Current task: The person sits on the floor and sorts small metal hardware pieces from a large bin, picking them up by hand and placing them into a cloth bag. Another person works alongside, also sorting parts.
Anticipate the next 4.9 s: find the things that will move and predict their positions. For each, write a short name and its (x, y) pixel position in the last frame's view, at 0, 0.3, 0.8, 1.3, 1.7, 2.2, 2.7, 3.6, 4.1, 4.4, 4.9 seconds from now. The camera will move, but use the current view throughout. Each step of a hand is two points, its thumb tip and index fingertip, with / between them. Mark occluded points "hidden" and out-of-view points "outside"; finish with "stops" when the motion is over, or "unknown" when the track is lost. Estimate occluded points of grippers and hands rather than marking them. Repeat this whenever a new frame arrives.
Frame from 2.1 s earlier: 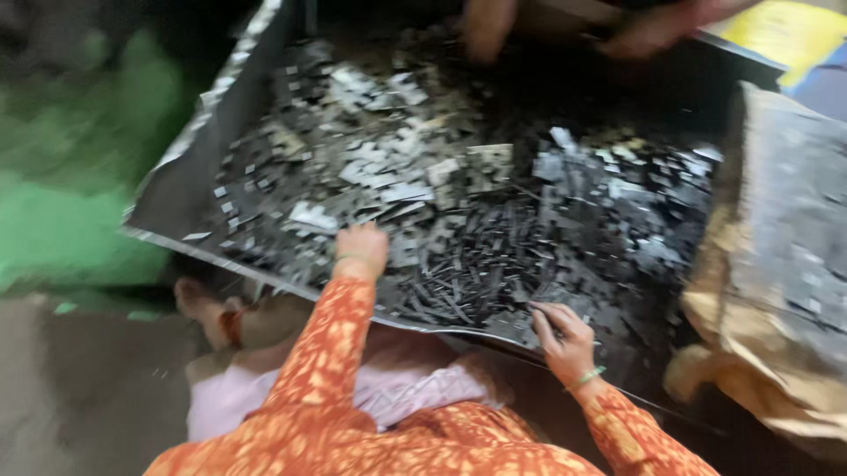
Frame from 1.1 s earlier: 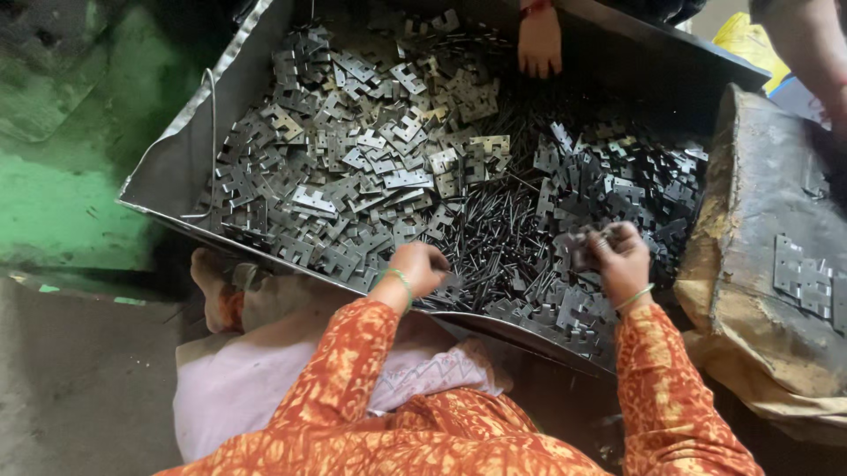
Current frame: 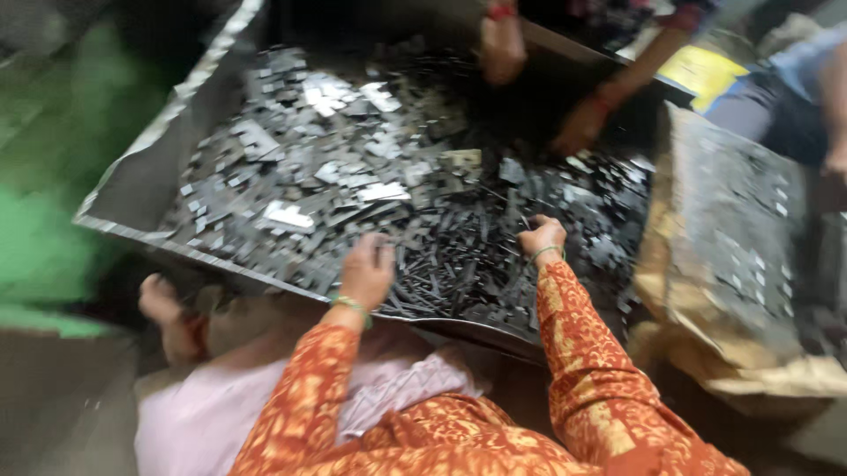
notched metal hinge leaf: (498, 262) (486, 266) (440, 277) (566, 252) (739, 215) hidden hidden hidden hidden hidden hidden
notched metal hinge leaf: (377, 251) (420, 283) (437, 280) (566, 252) (739, 215) hidden hidden hidden hidden hidden hidden
notched metal hinge leaf: hidden hidden hidden hidden hidden hidden hidden (406, 240) (402, 269) (375, 245) (407, 277)
notched metal hinge leaf: hidden hidden hidden hidden hidden hidden hidden (510, 283) (513, 224) (497, 229) (469, 238)
left hand: (390, 241)/(383, 235) (418, 249)/(423, 249) (429, 251)/(439, 245) (375, 265)/(362, 250) (372, 257)/(374, 244) (384, 259)/(391, 249) (397, 261)/(402, 238) (409, 253)/(404, 233) (415, 270)/(415, 262) (343, 216)/(362, 211) (385, 231)/(406, 240)
right hand: (509, 227)/(521, 213) (485, 266)/(487, 251) (454, 276)/(453, 248) (588, 253)/(584, 233) (740, 215)/(746, 193) (528, 244)/(533, 216) (550, 241)/(547, 231) (510, 288)/(504, 270) (502, 207)/(509, 196) (469, 211)/(499, 197) (460, 249)/(459, 236)

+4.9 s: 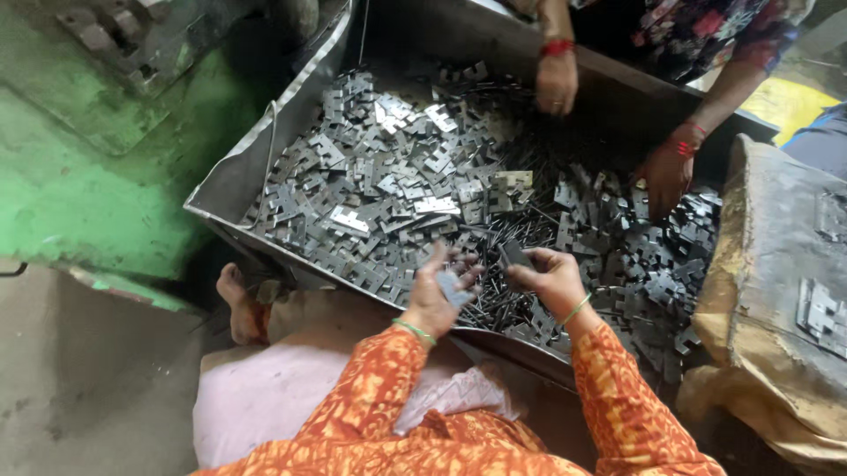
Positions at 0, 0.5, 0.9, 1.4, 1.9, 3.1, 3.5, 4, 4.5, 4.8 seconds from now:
notched metal hinge leaf: (453, 288) (530, 274) (817, 307) hidden hidden hidden hidden hidden hidden hidden
notched metal hinge leaf: (516, 258) (530, 274) (817, 307) hidden hidden hidden hidden hidden hidden hidden
notched metal hinge leaf: hidden hidden hidden (465, 259) hidden (502, 307) (501, 303) (558, 296) (838, 272) (838, 318)
notched metal hinge leaf: hidden hidden hidden hidden hidden (533, 299) (504, 303) (559, 296) (838, 272) outside
left hand: (436, 242)/(455, 253) (450, 282)/(446, 257) (426, 289)/(432, 282) (469, 263)/(476, 249) (490, 306)/(479, 300) (508, 284)/(527, 285) (481, 264)/(511, 280) (434, 293)/(413, 266) (446, 291)/(422, 272) (487, 283)/(474, 279)
right hand: (507, 267)/(507, 255) (538, 288)/(531, 271) outside (666, 289)/(661, 279) (577, 357)/(582, 321) (552, 299)/(546, 286) (514, 331)/(504, 298) (584, 302)/(574, 288) (813, 283)/(839, 251) (618, 314)/(615, 293)

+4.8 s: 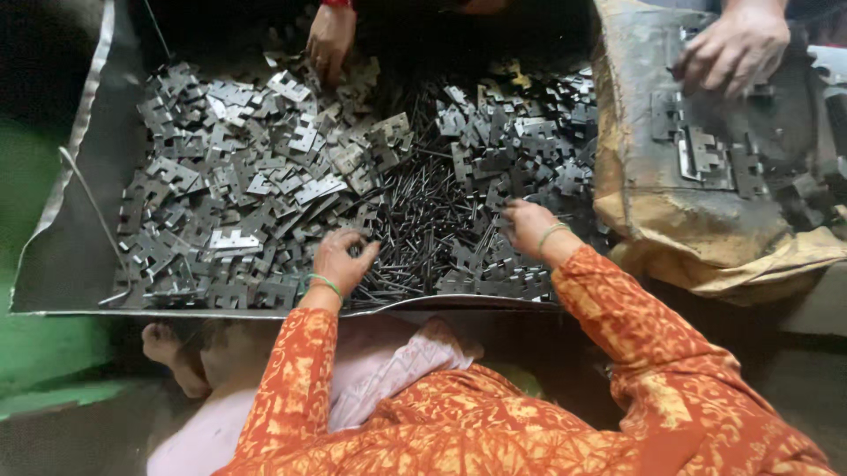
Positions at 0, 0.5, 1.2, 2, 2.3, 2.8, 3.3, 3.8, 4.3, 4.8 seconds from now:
notched metal hinge leaf: hidden hidden (360, 224) (374, 242) (402, 251) (527, 162) (632, 127) hidden hidden hidden
notched metal hinge leaf: hidden hidden (464, 209) (420, 239) (402, 251) (527, 162) (632, 127) hidden hidden hidden
left hand: (382, 242)/(371, 241) (387, 230)/(387, 222) (385, 214)/(394, 214) (386, 216)/(397, 216) (373, 218)/(415, 221) (365, 245)/(344, 217) (357, 266)/(336, 227) (371, 233)/(381, 210) (389, 268)/(389, 270) (365, 269)/(366, 253)
right hand: (514, 221)/(506, 202) (485, 252)/(477, 243) (462, 213)/(460, 182) (452, 256)/(420, 243) (427, 258)/(394, 243) (542, 181)/(546, 148) (608, 146)/(610, 113) (508, 285)/(488, 246) (530, 289)/(506, 265) (522, 275)/(500, 271)

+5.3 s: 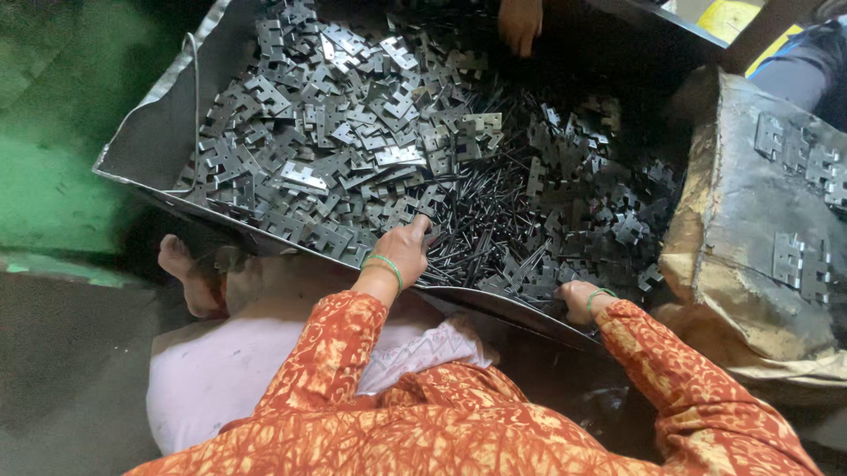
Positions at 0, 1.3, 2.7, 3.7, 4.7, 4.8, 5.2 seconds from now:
notched metal hinge leaf: hidden (397, 209) (737, 202) hidden hidden hidden hidden
notched metal hinge leaf: hidden hidden hidden hidden (372, 197) (350, 178) (427, 233)
left hand: (425, 240)/(424, 229) (407, 201)/(399, 198) (342, 231)/(348, 226) (416, 244)/(423, 229) (399, 198)/(381, 189) (361, 180)/(344, 176) (412, 191)/(433, 197)
right hand: (565, 315)/(548, 295) (482, 205)/(490, 195) (724, 218)/(748, 188) (549, 187)/(544, 183) (456, 258)/(440, 247) (464, 255)/(441, 241) (454, 231)/(456, 214)

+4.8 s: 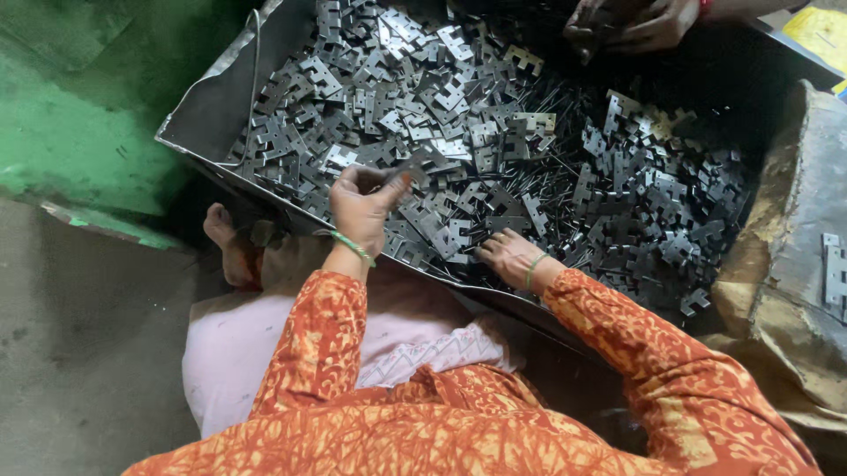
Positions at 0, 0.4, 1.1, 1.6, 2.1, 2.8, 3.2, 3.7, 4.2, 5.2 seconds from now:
notched metal hinge leaf: (394, 176) (466, 238) outside hidden hidden hidden hidden hidden hidden hidden
notched metal hinge leaf: hidden hidden hidden (452, 213) hidden hidden hidden hidden (467, 223) (479, 230)
left hand: (405, 179)/(388, 173) (455, 195)/(476, 203) (425, 265)/(436, 243) (472, 183)/(481, 186) (447, 263)/(438, 245) (401, 140)/(413, 162) (380, 142)/(414, 171) (462, 182)/(505, 196) (462, 191)/(479, 187) (466, 199)/(495, 208)
right hand: (499, 263)/(477, 246) (493, 239)/(497, 221) outside (586, 237)/(584, 210) (543, 202)/(550, 189) (542, 196)/(550, 172) unknown

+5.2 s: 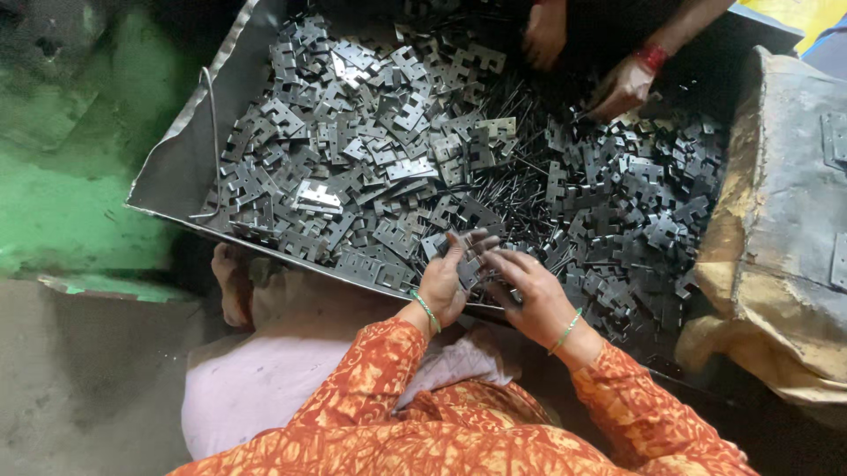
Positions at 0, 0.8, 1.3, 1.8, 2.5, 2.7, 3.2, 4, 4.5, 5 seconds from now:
notched metal hinge leaf: (470, 268) (671, 230) (435, 280) (315, 397) outside (263, 468) (302, 428) (510, 279) (751, 250) hidden
notched metal hinge leaf: hidden hidden hidden (334, 400) (275, 475) (338, 405) hidden hidden hidden hidden
left hand: (450, 236)/(486, 240) (461, 242)/(452, 221) (399, 251)/(457, 241) (252, 385)/(316, 344) outside/(239, 422) (186, 473)/(253, 409) (232, 418)/(297, 380) (429, 265)/(413, 237) (439, 293)/(438, 265) (406, 229)/(413, 220)
right hand: (486, 291)/(480, 262) (679, 254)/(668, 232) (465, 319)/(462, 286) (353, 420)/(338, 390) (301, 463)/(281, 453) (325, 409)/(313, 369) (309, 434)/(292, 406) (529, 297)/(522, 291) (744, 251)/(755, 247) (663, 238)/(673, 233)

